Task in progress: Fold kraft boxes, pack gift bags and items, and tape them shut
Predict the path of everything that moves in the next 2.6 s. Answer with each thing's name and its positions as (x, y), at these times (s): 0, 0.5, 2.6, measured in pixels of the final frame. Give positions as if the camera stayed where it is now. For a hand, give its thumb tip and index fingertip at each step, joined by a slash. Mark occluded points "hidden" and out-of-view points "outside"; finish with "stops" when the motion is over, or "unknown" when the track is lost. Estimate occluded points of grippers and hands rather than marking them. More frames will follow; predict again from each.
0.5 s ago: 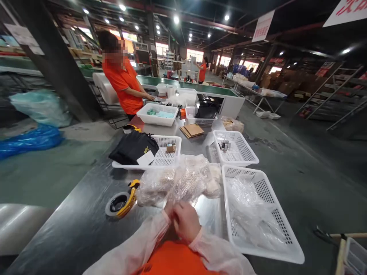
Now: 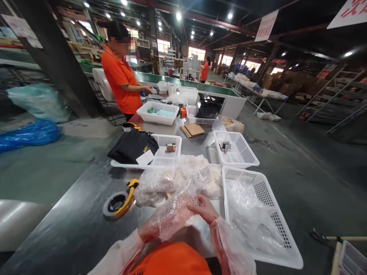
clear bubble wrap bag: (174, 212) (194, 171) (193, 171)
small brown box: (170, 148) (170, 148) (183, 224)
right hand: (185, 204)/(185, 199) (200, 164)/(206, 163) (191, 210)/(185, 215)

